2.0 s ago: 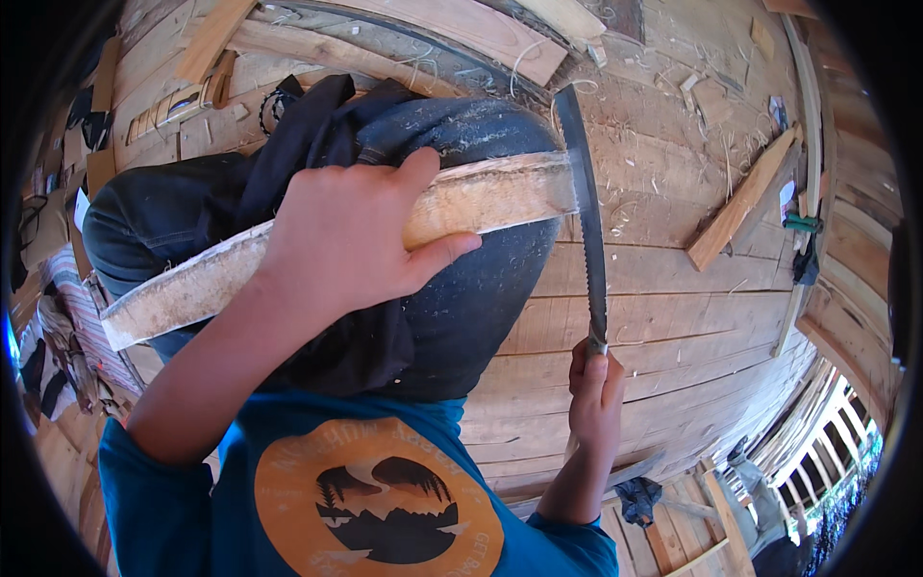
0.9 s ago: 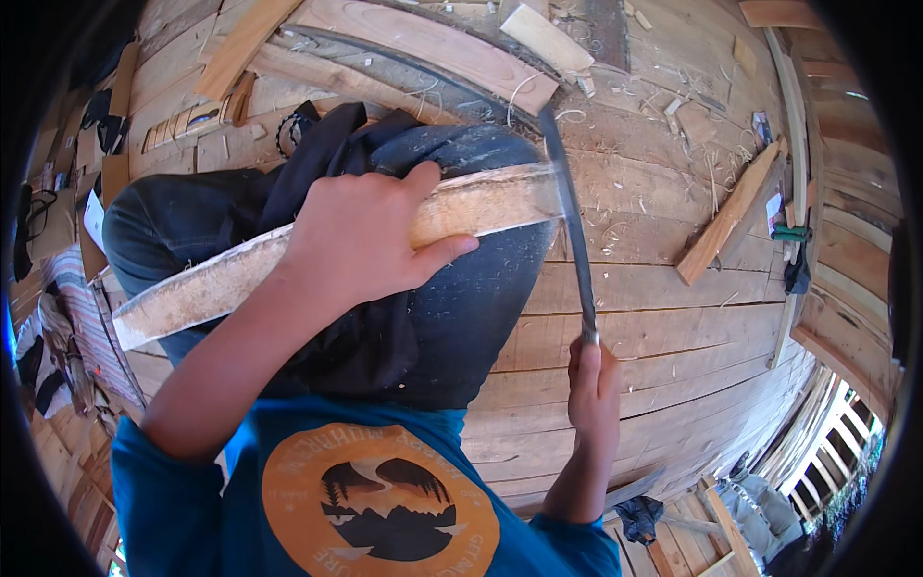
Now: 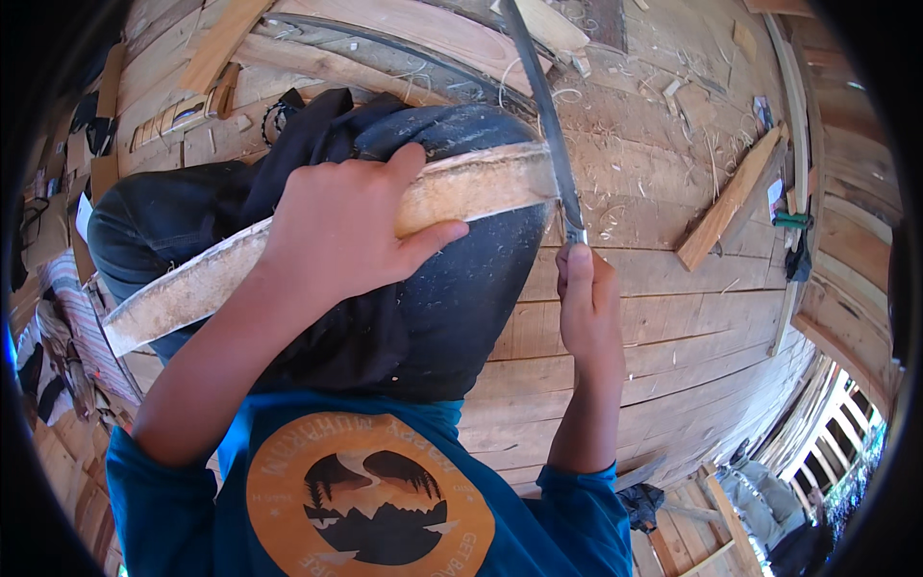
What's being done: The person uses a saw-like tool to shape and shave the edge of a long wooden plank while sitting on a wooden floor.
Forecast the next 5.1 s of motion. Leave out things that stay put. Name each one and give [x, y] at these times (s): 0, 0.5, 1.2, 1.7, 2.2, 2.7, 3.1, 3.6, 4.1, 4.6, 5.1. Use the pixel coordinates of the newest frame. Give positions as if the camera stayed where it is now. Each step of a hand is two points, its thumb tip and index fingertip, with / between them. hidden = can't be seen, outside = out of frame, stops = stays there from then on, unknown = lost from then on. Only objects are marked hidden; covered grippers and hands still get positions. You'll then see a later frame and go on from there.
long pale wooden plank: [336, 231] [338, 240] [329, 236] [337, 229] [341, 231] [345, 233] [335, 240] [332, 232] [326, 254] [314, 260] [331, 235]
long-bladed hand saw: [565, 185] [567, 206] [575, 198] [566, 181] [573, 195] [576, 228] [588, 273] [592, 267] [579, 214] [589, 227] [586, 224]
right hand: [576, 254]/[559, 279] [576, 264]/[562, 292] [583, 258]/[566, 289] [579, 243]/[562, 277] [586, 258]/[565, 295] [583, 285]/[563, 310] [590, 345]/[572, 366] [601, 337]/[579, 366] [588, 269]/[565, 304] [594, 287]/[563, 312] [591, 293]/[572, 323]

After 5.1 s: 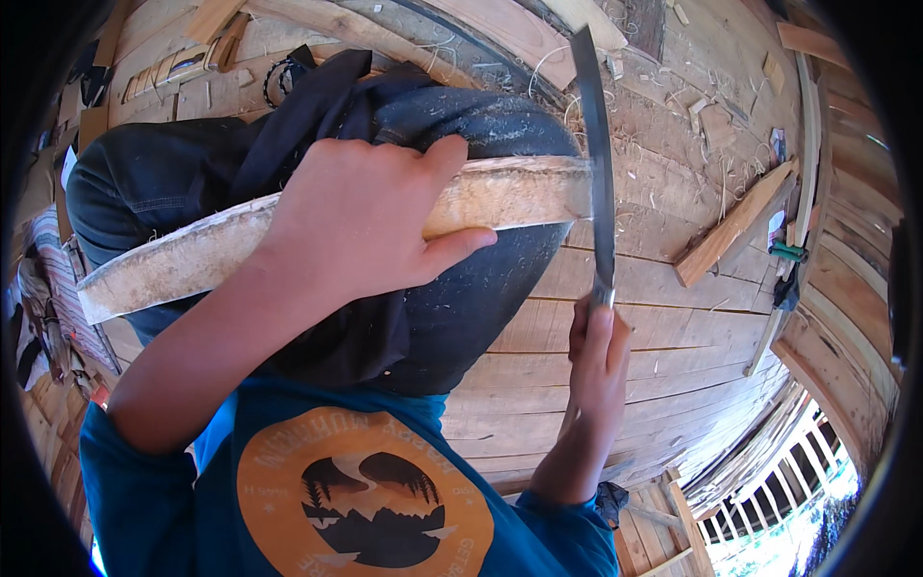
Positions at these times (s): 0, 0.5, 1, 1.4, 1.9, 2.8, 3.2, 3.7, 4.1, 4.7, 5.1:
long-bladed hand saw: [603, 235] [594, 230] [589, 245] [596, 286] [595, 289] [597, 178] [592, 237] [598, 285] [600, 200] [602, 241] [601, 190]
right hand: [600, 307]/[573, 332] [591, 297]/[566, 314] [590, 304]/[568, 321] [591, 362]/[568, 373] [593, 345]/[572, 356] [606, 253]/[576, 289] [595, 303]/[571, 322] [596, 357]/[570, 373] [605, 268]/[578, 301] [605, 315]/[579, 338] [602, 269]/[575, 297]

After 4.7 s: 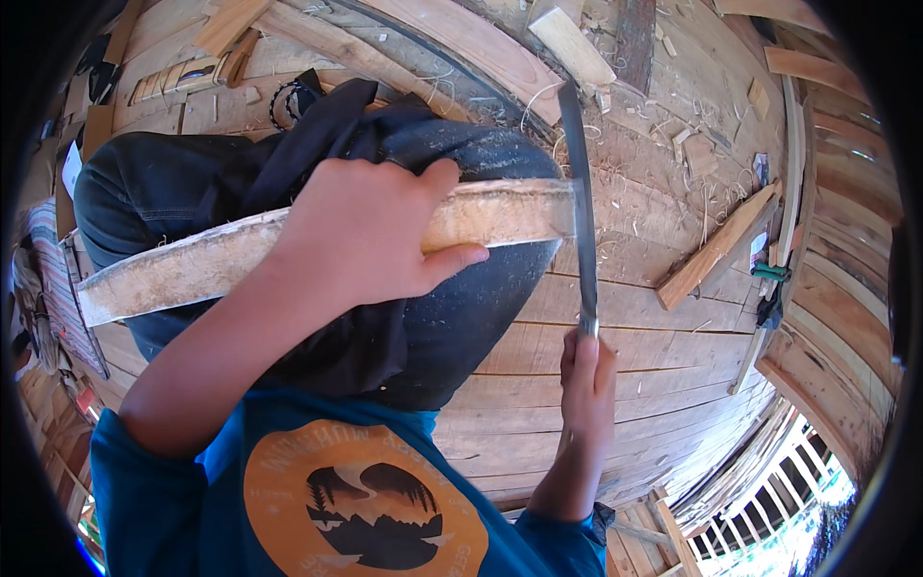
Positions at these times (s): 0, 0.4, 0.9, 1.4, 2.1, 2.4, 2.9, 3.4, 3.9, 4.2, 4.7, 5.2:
long pale wooden plank: [327, 235] [338, 229] [339, 231] [335, 232] [336, 230] [330, 230] [334, 231] [340, 203] [274, 220] [248, 215] [242, 218] [253, 224]
long-bladed hand saw: [587, 265] [586, 217] [580, 279] [587, 311] [587, 232] [590, 308] [592, 325] [592, 221] [590, 286] [589, 319] [579, 323] [566, 339]
left hand: [463, 252]/[420, 197] [468, 251]/[425, 194] [469, 260]/[428, 196] [466, 255]/[425, 198] [466, 241]/[425, 183] [469, 252]/[423, 195] [475, 248]/[430, 192] [471, 215]/[431, 147] [422, 268]/[402, 196] [421, 286]/[413, 203] [407, 279]/[411, 208] [403, 267]/[428, 196]
right hand: [589, 334]/[565, 356] [586, 291]/[561, 318] [582, 337]/[558, 358] [583, 372]/[556, 393] [581, 301]/[560, 327] [588, 368]/[562, 390] [586, 372]/[559, 394] [602, 276]/[576, 311] [592, 344]/[559, 384] [583, 375]/[534, 401] [552, 370]/[514, 383] [529, 383]/[493, 384]

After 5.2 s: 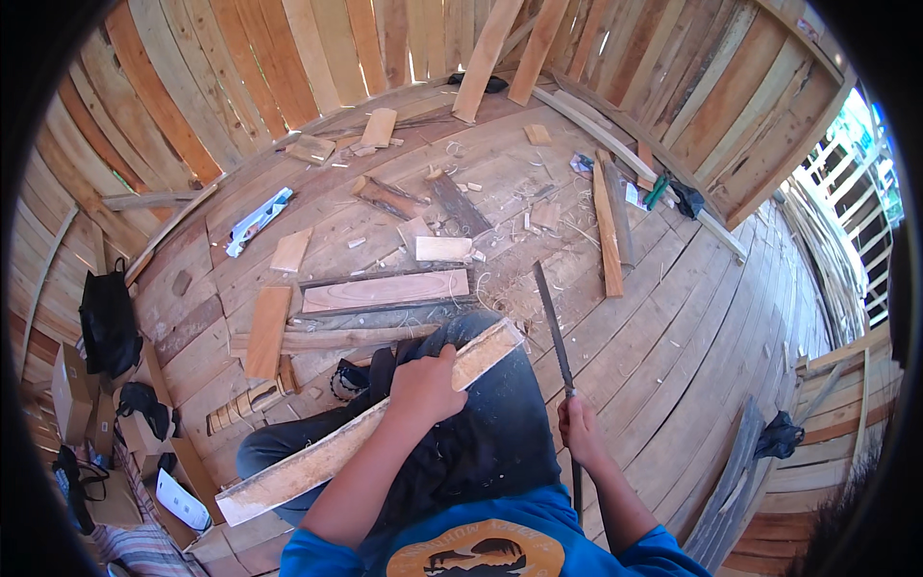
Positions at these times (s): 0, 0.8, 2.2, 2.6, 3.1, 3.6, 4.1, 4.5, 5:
long pale wooden plank: [379, 430] [407, 413] [417, 413] [399, 420] [393, 428] [390, 432] [388, 433] [390, 432] [394, 425]
long-bladed hand saw: [562, 365] [542, 360] [540, 361] [534, 351] [543, 357] [555, 364] [536, 341] [561, 368] [528, 339]
right hand: [570, 400]/[560, 422] [549, 390]/[548, 392] [551, 387]/[562, 390] [548, 383]/[557, 386] [551, 384]/[559, 389] [571, 387]/[575, 401] [553, 363]/[560, 376] [573, 392]/[577, 403] [543, 365]/[549, 373]

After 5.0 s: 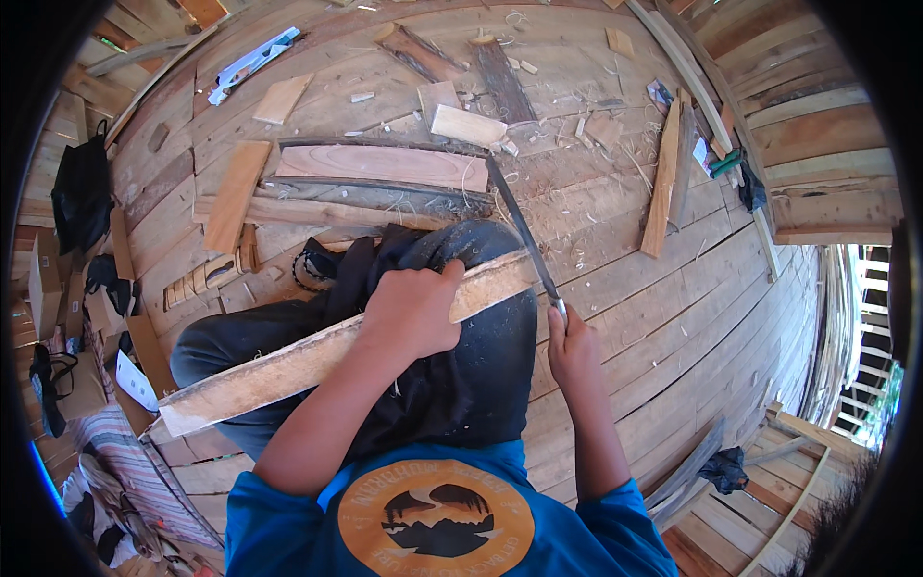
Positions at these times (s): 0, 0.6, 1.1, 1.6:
long-bladed hand saw: [544, 274] [558, 307] [555, 294] [558, 294]
right hand: [551, 313]/[554, 323] [561, 339]/[564, 346] [564, 339]/[566, 347] [565, 331]/[566, 340]

